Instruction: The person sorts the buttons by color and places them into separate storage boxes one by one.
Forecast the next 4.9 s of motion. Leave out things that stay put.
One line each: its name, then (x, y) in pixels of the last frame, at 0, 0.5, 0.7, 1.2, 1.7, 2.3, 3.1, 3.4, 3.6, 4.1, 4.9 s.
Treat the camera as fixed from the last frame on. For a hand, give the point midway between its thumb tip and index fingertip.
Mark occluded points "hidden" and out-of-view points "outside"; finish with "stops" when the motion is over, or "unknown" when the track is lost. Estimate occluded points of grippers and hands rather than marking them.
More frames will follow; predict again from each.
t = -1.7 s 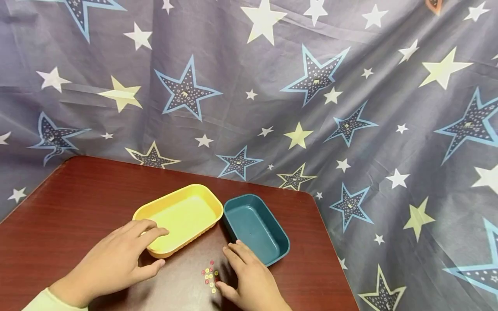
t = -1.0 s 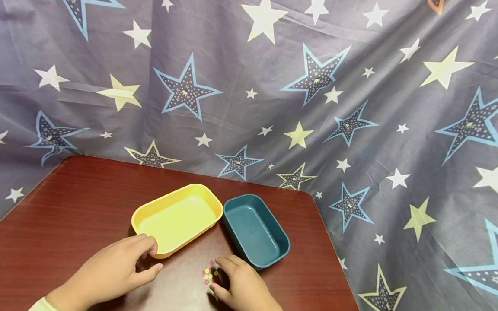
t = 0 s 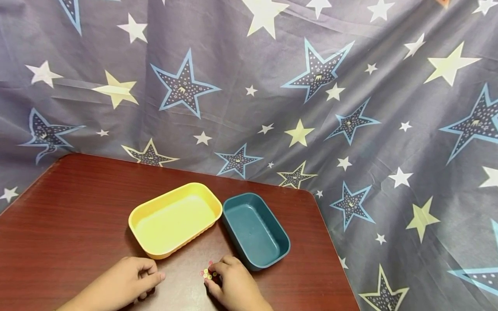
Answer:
left hand: (154, 280) (155, 263) (156, 259) stops
right hand: (203, 275) (204, 275) (203, 276) (207, 276) (209, 277) stops

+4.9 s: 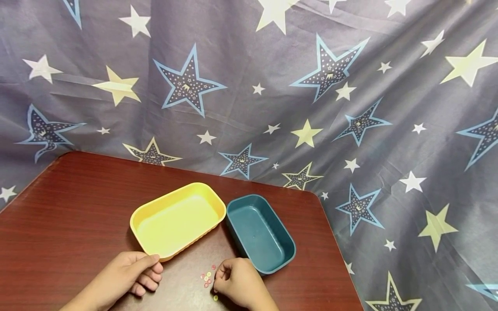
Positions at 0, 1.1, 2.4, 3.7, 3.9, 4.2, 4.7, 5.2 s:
small yellow button: hidden (211, 278) (210, 241) (205, 214) hidden hidden hidden hidden
right hand: (215, 282) (211, 277) (209, 239) (201, 211) (202, 211) (205, 215) (203, 241) (203, 263)

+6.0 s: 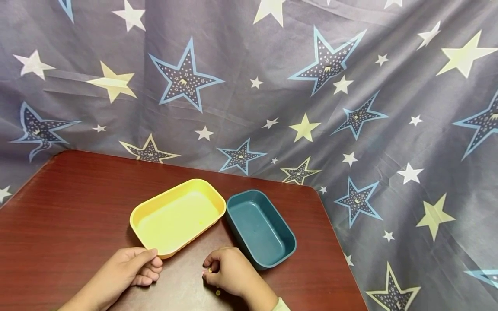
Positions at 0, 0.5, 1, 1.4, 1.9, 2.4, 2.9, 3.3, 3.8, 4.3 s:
small pink button: (204, 272) hidden hidden hidden hidden hidden (203, 268) (204, 264) (207, 252) (212, 230)
right hand: (201, 270) (202, 271) (202, 274) (202, 273) (202, 274) (203, 271) (204, 269) (203, 265) (205, 251) (209, 229)

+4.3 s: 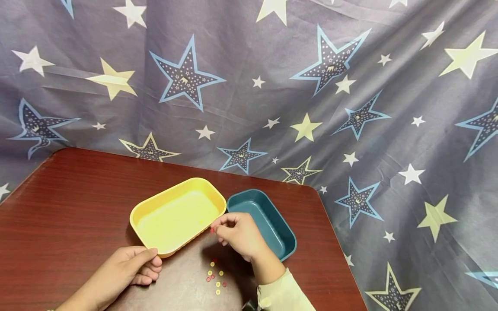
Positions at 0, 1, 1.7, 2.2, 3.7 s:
small pink button: (212, 230) (207, 200) (228, 200) (235, 205) hidden
right hand: (209, 229) (203, 199) (224, 199) (230, 205) (221, 241)

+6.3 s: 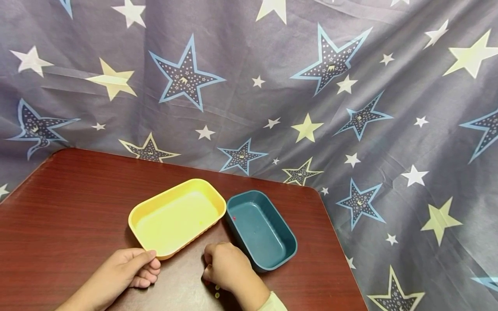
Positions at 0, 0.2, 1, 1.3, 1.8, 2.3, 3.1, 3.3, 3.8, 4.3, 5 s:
small yellow button: hidden hidden hidden (206, 261) (210, 244) (215, 226) (207, 209) (205, 206) hidden hidden hidden
right hand: (207, 269) (207, 270) (204, 266) (204, 261) (208, 244) (211, 226) (202, 206) (200, 204) (202, 205) (212, 221) (215, 265)

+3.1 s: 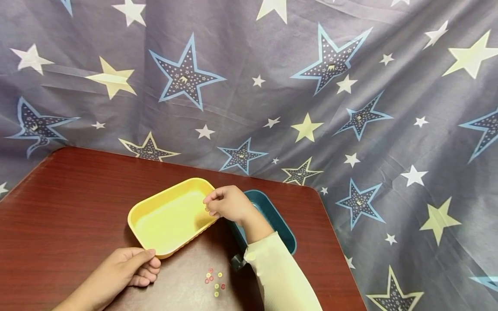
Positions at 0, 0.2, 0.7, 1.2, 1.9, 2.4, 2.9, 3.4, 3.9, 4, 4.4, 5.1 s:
right hand: (202, 205) (200, 203) (202, 204) (212, 221) (214, 264) (215, 286) (214, 287) (217, 290) (220, 293) stops

